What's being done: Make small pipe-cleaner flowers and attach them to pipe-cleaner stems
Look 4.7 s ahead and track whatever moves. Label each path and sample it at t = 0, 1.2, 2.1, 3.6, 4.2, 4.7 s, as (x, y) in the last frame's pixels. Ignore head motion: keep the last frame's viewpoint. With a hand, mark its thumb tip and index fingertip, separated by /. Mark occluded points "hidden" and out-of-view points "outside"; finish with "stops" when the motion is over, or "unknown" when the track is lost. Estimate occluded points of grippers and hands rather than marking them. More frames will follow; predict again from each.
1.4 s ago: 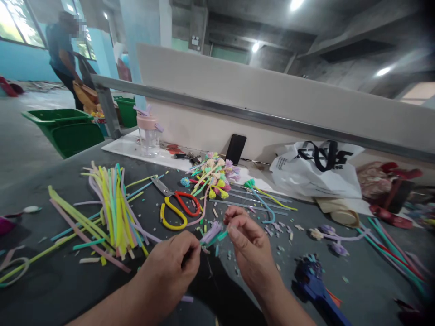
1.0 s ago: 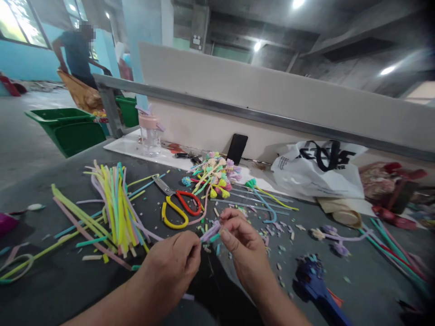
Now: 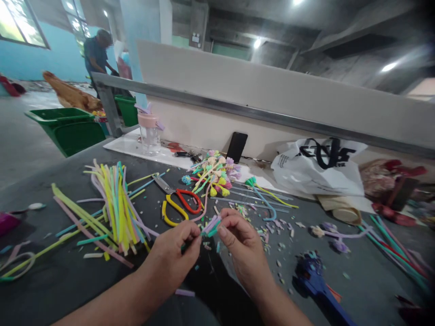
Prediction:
teal and lilac pipe-cleaner flower on teal stem: (210, 227) (207, 229) (205, 229) (207, 227) (205, 237) (209, 235)
left hand: (195, 238)/(196, 245) (195, 237)/(198, 246) (203, 235)/(197, 242) (203, 233)/(195, 241) (205, 227)/(202, 245) (206, 232)/(198, 248)
right hand: (220, 229)/(220, 231) (215, 227)/(217, 230) (214, 230)/(219, 232) (225, 225)/(218, 216) (215, 234)/(212, 231) (216, 232)/(214, 228)

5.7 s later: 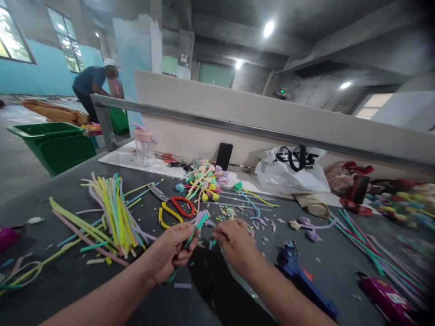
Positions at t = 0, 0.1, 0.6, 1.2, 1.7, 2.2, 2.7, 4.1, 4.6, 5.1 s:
teal and lilac pipe-cleaner flower on teal stem: (198, 224) (199, 223) (200, 215) (211, 220) (204, 219) stops
blue hot glue gun: (294, 272) (294, 272) (294, 272) (291, 267) (318, 261) (269, 245) (254, 241) hidden (251, 240) (280, 245)
short teal pipe-cleaner piece: (213, 244) (211, 246) (224, 264) stops
left hand: (197, 227)/(198, 235) (195, 226)/(199, 236) (198, 216)/(198, 227) (211, 221)/(211, 234) (202, 222)/(204, 234) (199, 218)/(202, 230) (202, 219)/(202, 230) stops
right hand: (214, 234)/(214, 240) (219, 249)/(213, 254) (266, 264)/(255, 262) (294, 274)/(295, 255) (314, 255)/(312, 247) (270, 229)/(257, 232) (249, 245)/(241, 239) unknown

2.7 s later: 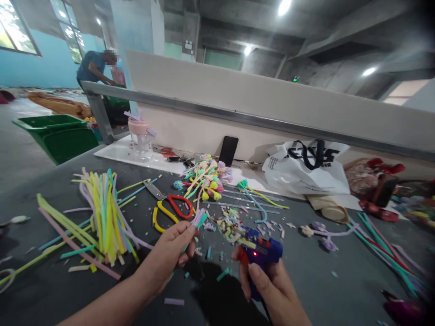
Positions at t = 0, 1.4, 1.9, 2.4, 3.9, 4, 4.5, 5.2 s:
teal and lilac pipe-cleaner flower on teal stem: (198, 222) (198, 224) (197, 222) (199, 223) (210, 242) (211, 241) (216, 253) (220, 269)
blue hot glue gun: (260, 255) hidden (255, 252) (293, 263) (315, 304) stops
short teal pipe-cleaner piece: (223, 274) (223, 274) (223, 274) (223, 274) (221, 260) (231, 253) (235, 256) (224, 276)
left hand: (198, 226)/(198, 238) (197, 229)/(198, 239) (195, 227)/(198, 238) (197, 229)/(198, 239) (208, 246)/(206, 259) (208, 245)/(206, 260) (213, 254)/(209, 271) (215, 271)/(203, 287)

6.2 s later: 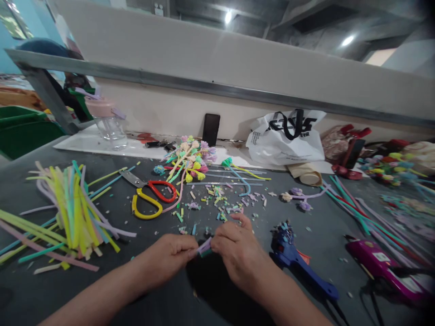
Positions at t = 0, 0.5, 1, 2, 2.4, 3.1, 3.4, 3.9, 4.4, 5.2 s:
teal and lilac pipe-cleaner flower on teal stem: (204, 247) (203, 241) (201, 237) (201, 248) (200, 250) (204, 237) (204, 235) (202, 240) (202, 241) (204, 228)
left hand: (199, 252)/(186, 266) (199, 244)/(192, 259) (196, 238)/(192, 254) (198, 252)/(189, 267) (195, 254)/(184, 271) (195, 240)/(194, 249) (194, 238)/(190, 252) (194, 247)/(194, 243) (192, 248)/(193, 246) (190, 237)/(189, 247)
right hand: (222, 243)/(213, 253) (217, 240)/(212, 244) (213, 244)/(209, 222) (209, 244)/(210, 244) (207, 247)/(209, 245) (212, 232)/(212, 228) (212, 238)/(210, 227) (208, 238)/(209, 236) (206, 239)/(208, 237) (216, 238)/(216, 214)

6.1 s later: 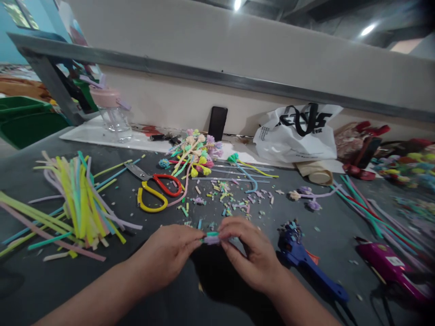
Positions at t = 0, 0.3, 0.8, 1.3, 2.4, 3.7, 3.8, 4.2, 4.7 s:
teal and lilac pipe-cleaner flower on teal stem: (211, 238) (212, 239) (212, 242) (214, 232) (152, 170) (158, 176) (157, 175) (154, 172) (196, 201)
left hand: (200, 241)/(204, 250) (198, 243)/(206, 244) (193, 247)/(209, 246) (205, 237)/(203, 243) (158, 182)/(156, 191) (160, 185)/(157, 195) (161, 185)/(157, 194) (158, 185)/(154, 196) (197, 210)/(190, 218)
right hand: (226, 243)/(220, 241) (228, 245)/(221, 243) (228, 249)/(221, 249) (231, 241)/(228, 222) (230, 227)/(214, 220) (203, 218)/(197, 220) (193, 193)/(189, 194) (172, 173)/(172, 171) (210, 228)/(217, 225)

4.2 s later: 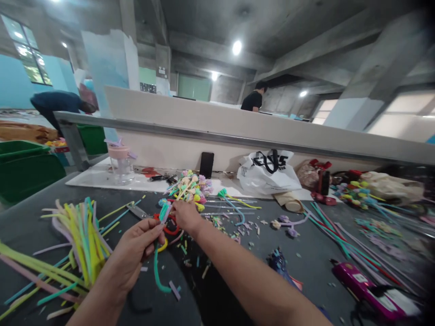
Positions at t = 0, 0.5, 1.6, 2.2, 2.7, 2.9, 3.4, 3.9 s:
teal and lilac pipe-cleaner flower on teal stem: (164, 215) (195, 237) (216, 260) (213, 258) (215, 254) (210, 246) (205, 245) (208, 249)
short yellow pipe-cleaner piece: hidden (216, 276) (228, 272) (225, 268) (222, 266) (221, 269) (218, 274) (223, 273)
left hand: (168, 224)/(163, 234) (197, 244)/(191, 252) (207, 271)/(206, 278) (210, 266)/(208, 270) (207, 262)/(207, 266) (204, 255)/(201, 260) (202, 252)/(197, 264) (204, 254)/(197, 267)
right hand: (172, 212)/(171, 210) (207, 261)/(213, 259) (221, 254)/(220, 252) (219, 252)/(220, 253) (219, 252)/(217, 243) (217, 257)/(215, 245) (222, 264)/(213, 261) (300, 295)/(284, 266)

